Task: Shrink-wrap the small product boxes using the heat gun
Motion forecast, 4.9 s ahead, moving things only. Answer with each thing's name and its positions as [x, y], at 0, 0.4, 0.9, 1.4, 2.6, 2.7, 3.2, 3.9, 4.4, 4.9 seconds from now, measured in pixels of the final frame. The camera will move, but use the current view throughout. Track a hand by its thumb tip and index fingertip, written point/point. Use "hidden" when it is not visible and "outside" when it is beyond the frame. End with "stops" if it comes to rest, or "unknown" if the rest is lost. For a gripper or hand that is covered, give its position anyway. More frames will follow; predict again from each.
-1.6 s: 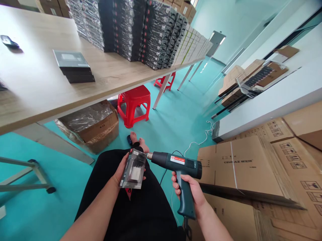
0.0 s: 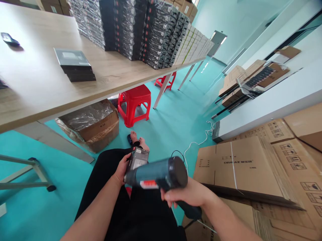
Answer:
dark teal heat gun: [162, 175] [168, 152] [170, 178] [162, 167] [171, 177] [172, 174] [175, 172] [183, 171] [184, 168] [186, 177]
small black product box in shrink film: [135, 168] [135, 166] [137, 164] [135, 165] [131, 157] [130, 156] [132, 157] [134, 155] [134, 156] [132, 158]
right hand: [166, 195]/[163, 194] [167, 167]/[161, 165] [175, 196]/[172, 194] [167, 189]/[164, 189] [174, 197]/[167, 192] [173, 192]/[166, 185] [168, 189]/[163, 184] [178, 185]/[173, 181] [180, 181]/[174, 177] [185, 194]/[178, 187]

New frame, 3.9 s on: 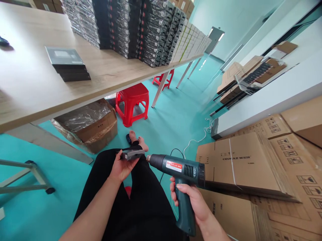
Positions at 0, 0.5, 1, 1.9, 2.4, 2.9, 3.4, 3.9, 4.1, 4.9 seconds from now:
dark teal heat gun: [182, 169] [183, 166] [185, 175] [178, 183] [185, 166] [178, 164] [189, 170] [187, 167] [181, 169] [182, 159]
small black product box in shrink film: [133, 155] [133, 156] [131, 157] [132, 161] [137, 169] [137, 171] [140, 158] [141, 159] [140, 160] [136, 165]
left hand: [124, 150]/[133, 148] [126, 153]/[132, 149] [127, 161]/[129, 157] [128, 161]/[130, 160] [133, 165]/[134, 165] [133, 165]/[135, 165] [134, 163]/[136, 156] [136, 163]/[137, 157] [136, 163]/[137, 157] [131, 162]/[133, 160]
right hand: [177, 184]/[172, 179] [179, 180]/[173, 175] [184, 192]/[177, 186] [179, 202]/[172, 195] [183, 181]/[175, 176] [177, 183]/[171, 179] [188, 187]/[181, 182] [186, 184]/[179, 179] [183, 184]/[177, 180] [179, 175]/[172, 170]

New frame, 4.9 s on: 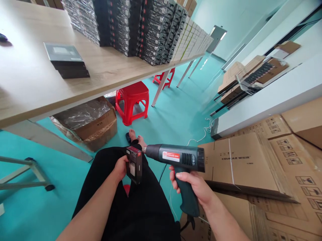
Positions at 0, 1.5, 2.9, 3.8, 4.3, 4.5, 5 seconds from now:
dark teal heat gun: [180, 157] [162, 160] [173, 173] [179, 163] [183, 166] [180, 167] [178, 166]
left hand: [129, 161]/[131, 159] [129, 153]/[135, 155] [133, 164]/[139, 155] [133, 163]/[136, 156] stops
right hand: [177, 174]/[170, 169] [165, 179]/[158, 175] [172, 190]/[166, 184] [176, 177]/[170, 174] [182, 182]/[176, 178] [178, 182]/[172, 178] [173, 183]/[168, 180]

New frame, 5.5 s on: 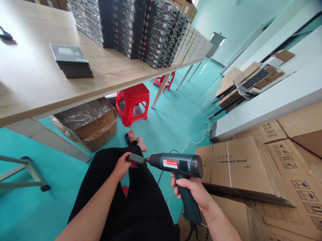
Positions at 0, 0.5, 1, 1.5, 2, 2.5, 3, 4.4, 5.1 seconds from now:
dark teal heat gun: [179, 165] [172, 171] [181, 184] [183, 174] [182, 165] [178, 161] [173, 158] [163, 154] [183, 167]
small black product box in shrink film: [136, 159] [134, 166] [132, 162] [132, 160] [134, 155] [134, 155] [131, 153] [132, 166] [131, 156]
left hand: [132, 164]/[135, 157] [128, 162]/[129, 159] [125, 160]/[127, 157] [126, 158]/[128, 155] [129, 155]/[132, 153] [128, 155]/[130, 153] [127, 154]/[130, 152] [128, 153]/[135, 155] [123, 152]/[126, 150]
right hand: [176, 179]/[171, 176] [173, 192]/[168, 189] [181, 205]/[174, 199] [180, 191]/[174, 187] [179, 181]/[173, 176] [174, 174]/[168, 171] [171, 176]/[165, 171] [166, 173]/[160, 169] [180, 182]/[173, 178]

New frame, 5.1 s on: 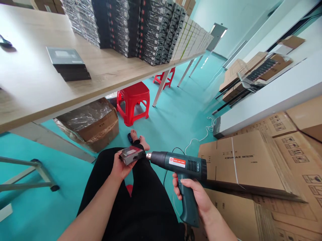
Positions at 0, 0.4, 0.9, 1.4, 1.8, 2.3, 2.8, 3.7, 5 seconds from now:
dark teal heat gun: [184, 165] [188, 166] [183, 166] [185, 162] [182, 157] [187, 161] [183, 161] [176, 161] [184, 161]
small black product box in shrink film: [132, 155] [129, 155] [131, 152] [133, 151] [133, 151] [134, 151] [132, 153] [140, 158] [140, 157]
left hand: [124, 151]/[128, 149] [125, 158]/[127, 151] [126, 155]/[128, 149] [128, 153]/[129, 149] [128, 153]/[131, 149] [128, 153]/[131, 149] [127, 156]/[131, 150] [135, 162]/[139, 155] [134, 161]/[134, 153]
right hand: [182, 180]/[174, 176] [185, 182]/[178, 177] [182, 182]/[176, 177] [181, 174]/[174, 170] [179, 170]/[172, 166] [183, 174]/[176, 170] [180, 177]/[173, 172] [173, 177]/[168, 173] [183, 176]/[176, 173]

